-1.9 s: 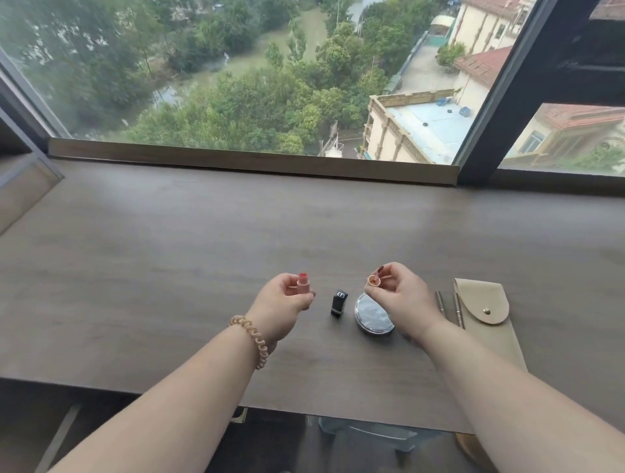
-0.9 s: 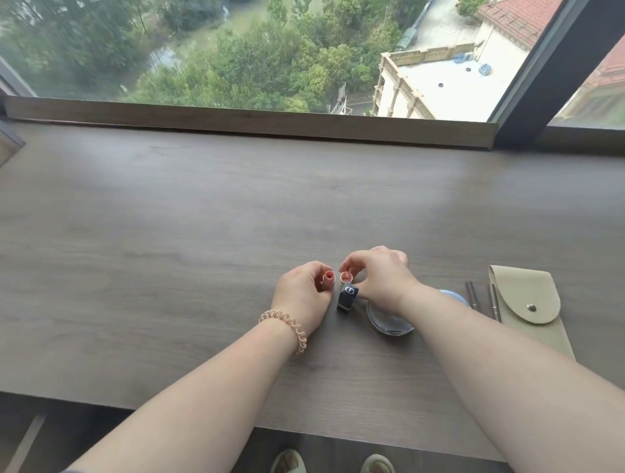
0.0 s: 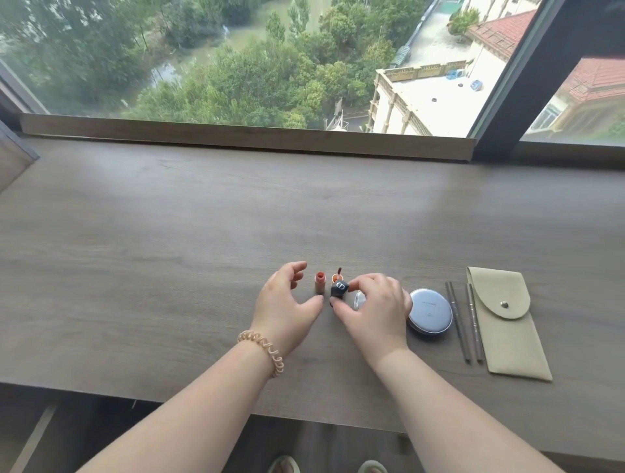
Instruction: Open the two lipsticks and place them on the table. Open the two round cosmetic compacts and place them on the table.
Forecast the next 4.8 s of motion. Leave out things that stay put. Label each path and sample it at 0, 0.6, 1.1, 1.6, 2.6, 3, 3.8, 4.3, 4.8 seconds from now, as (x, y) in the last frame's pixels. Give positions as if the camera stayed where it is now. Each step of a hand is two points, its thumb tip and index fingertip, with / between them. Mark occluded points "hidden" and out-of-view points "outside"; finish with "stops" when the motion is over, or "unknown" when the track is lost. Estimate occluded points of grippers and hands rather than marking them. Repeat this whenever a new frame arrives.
black lipstick cap: (339, 289) (396, 217) (401, 179) (362, 210) (385, 248) (370, 255) (292, 319) (312, 297) (316, 302)
red lipstick with silver and black base: (337, 297) (408, 250) (431, 218) (454, 232) (425, 263) (413, 275) (352, 318) (338, 300) (336, 306)
left hand: (323, 291)/(307, 262) (403, 200)/(404, 220) (370, 135)/(392, 171) (364, 216)/(380, 208) (445, 251)/(432, 248) (429, 261)/(410, 257) (301, 326)/(302, 318) (319, 304)/(324, 289) (321, 310)/(314, 290)
right hand: (331, 297)/(346, 292) (390, 252)/(384, 250) (444, 228)/(439, 238) (459, 250)/(444, 258) (420, 281)/(418, 277) (415, 292)/(415, 290) (331, 334)/(349, 330) (324, 308)/(340, 297) (326, 316)/(343, 291)

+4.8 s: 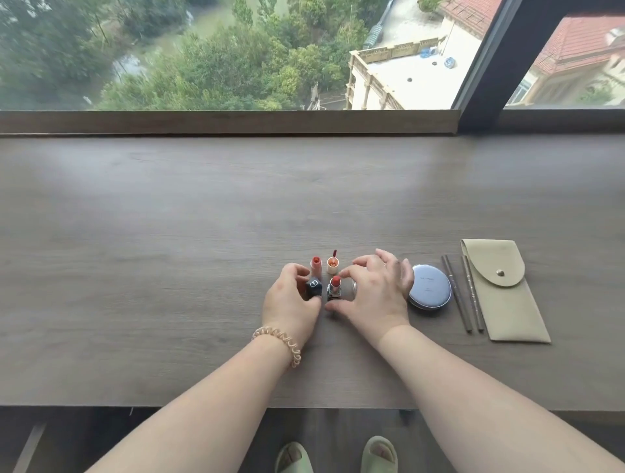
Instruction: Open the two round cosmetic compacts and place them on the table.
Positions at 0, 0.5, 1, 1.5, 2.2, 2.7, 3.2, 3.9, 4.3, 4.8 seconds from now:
round clear-lidded compact with black puff: (355, 290) (375, 284) (439, 230) (469, 227) (447, 249) (400, 299) (381, 297) (375, 299) stops
round silver compact with white puff: (429, 287) (429, 287) (429, 287) (429, 287) (429, 287) (429, 287) (429, 287) (431, 286) (475, 267) (498, 287)
left hand: (319, 295)/(311, 275) (326, 256)/(311, 235) (491, 248)/(450, 209) (566, 255)/(520, 223) (475, 267)/(458, 250) (409, 315)/(402, 309) (389, 306)/(385, 303) (377, 309)/(363, 319) (493, 282)/(442, 258) (522, 292)/(471, 269)
right hand: (325, 301)/(340, 274) (366, 303)/(371, 255) (494, 231)/(433, 214) (547, 237)/(485, 215) (508, 185)/(454, 218) (436, 219)/(410, 259) (431, 272)/(430, 261) (423, 302)/(422, 259) (480, 274)/(455, 260) (521, 294)/(465, 270)

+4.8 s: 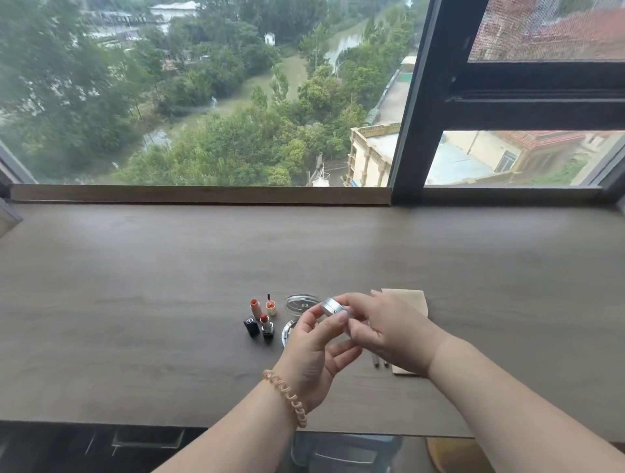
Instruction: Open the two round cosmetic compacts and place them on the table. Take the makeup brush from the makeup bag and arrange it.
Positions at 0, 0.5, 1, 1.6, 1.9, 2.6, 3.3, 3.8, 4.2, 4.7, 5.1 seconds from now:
round silver compact with white puff: (338, 314) (312, 325) (317, 339) (351, 351) (347, 342) stops
dark brown makeup pencil: (375, 360) (375, 360) (375, 360) (375, 360) (375, 360) (375, 360) (368, 321) (435, 276) (484, 276) (423, 310) (414, 322)
left hand: (351, 317)/(344, 306) (322, 332)/(324, 316) (314, 348)/(336, 323) (347, 371)/(338, 335) (340, 363)/(332, 331) (347, 346)/(333, 338) (345, 335)/(337, 319) (407, 309)/(403, 310) (457, 315)/(452, 323) (394, 295)/(397, 309) (375, 313)/(377, 316)
right hand: (348, 318)/(328, 304) (316, 333)/(307, 306) (334, 326)/(333, 306) (357, 298)/(358, 309) (348, 288)/(352, 303) (341, 295)/(346, 306) (370, 331)/(376, 335) (420, 287)/(422, 293) (449, 295)/(454, 296) (412, 319)/(405, 320) (440, 309)/(425, 311)

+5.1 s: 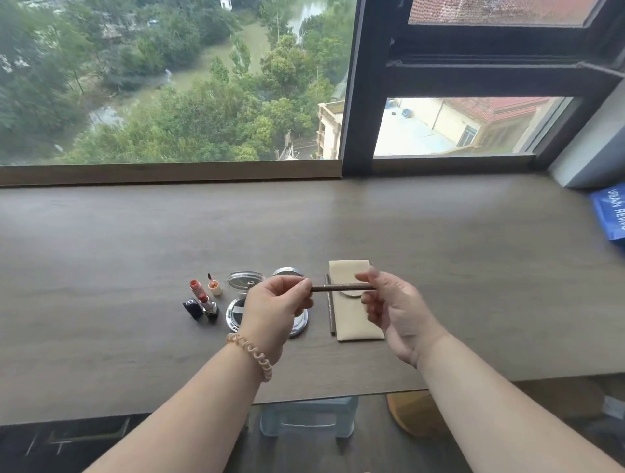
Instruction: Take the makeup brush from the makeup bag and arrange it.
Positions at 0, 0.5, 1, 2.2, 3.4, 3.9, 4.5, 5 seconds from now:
dark brown makeup pencil: (339, 288) (369, 288) (454, 248) (325, 308) (335, 309) stops
glossy brown makeup pencil: (330, 306) (330, 306) (330, 306) (330, 306) (355, 291) (368, 269) (414, 236) (513, 248)
left hand: (309, 283)/(312, 286) (343, 313)/(343, 319) (272, 331)/(275, 341) (319, 307)/(305, 314) (337, 331)/(333, 323) (348, 267)/(344, 251) (400, 253)/(366, 282) (294, 280)/(279, 300)
right hand: (367, 273)/(357, 277) (363, 275)/(358, 287) (451, 241)/(444, 247) (327, 333)/(321, 297) (377, 311)/(372, 305) (408, 260)/(390, 267) (404, 214)/(398, 235) (499, 241)/(488, 241)

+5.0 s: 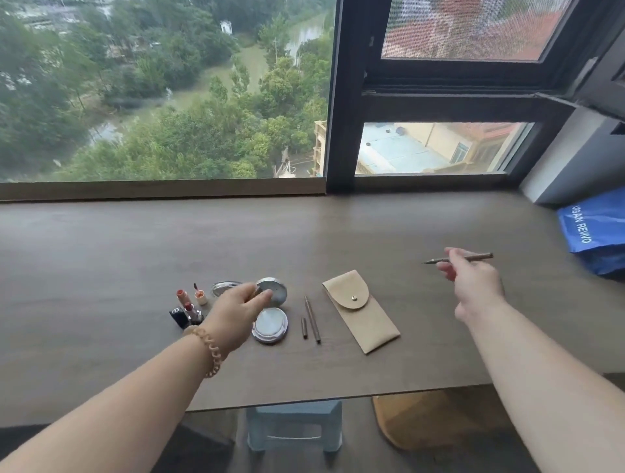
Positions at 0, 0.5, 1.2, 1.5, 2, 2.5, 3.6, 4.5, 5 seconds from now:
glossy brown makeup pencil: (461, 258) (339, 313) (338, 316) (338, 316) (329, 312) stops
beige snap-flap pouch: (360, 311) (360, 311) (360, 311) (360, 311) (357, 313) (370, 303) (360, 311) (412, 326) (431, 321)
left hand: (269, 288)/(255, 306) (313, 310)/(313, 323) (324, 315)/(320, 326) (342, 334)/(344, 320) (339, 341)/(331, 330) (343, 317)/(333, 302) (358, 317)/(365, 306) (431, 322)/(421, 299) (454, 315)/(435, 290)
right hand: (452, 252)/(442, 252) (333, 338)/(330, 300) (347, 331)/(347, 301) (374, 318)/(389, 296) (362, 326)/(381, 311) (385, 303)/(385, 316) (389, 258)/(387, 276) (415, 265)/(425, 271) (412, 245)/(449, 266)

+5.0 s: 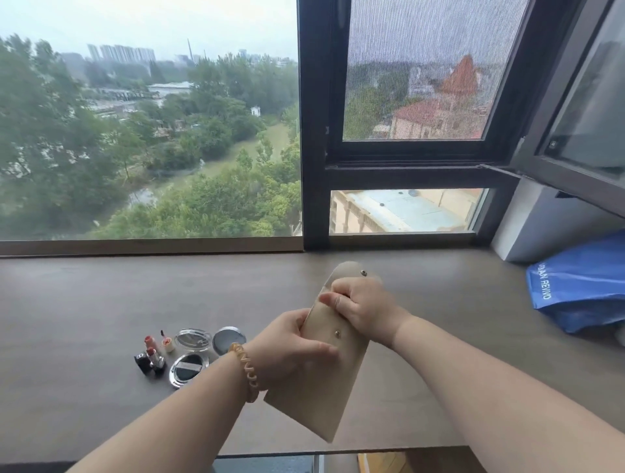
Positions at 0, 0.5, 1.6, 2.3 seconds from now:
beige snap-flap pouch: (323, 359) (316, 358) (323, 397) (318, 377)
bunch of metallic makeup brushes: hidden (338, 312) (331, 353) (322, 346)
left hand: (339, 353)/(339, 333) (334, 352)/(332, 331) (320, 397)/(310, 387) (315, 381)/(297, 374)
right hand: (320, 292)/(345, 310) (311, 285)/(336, 305) (337, 372)/(339, 343) (320, 389)/(322, 361)

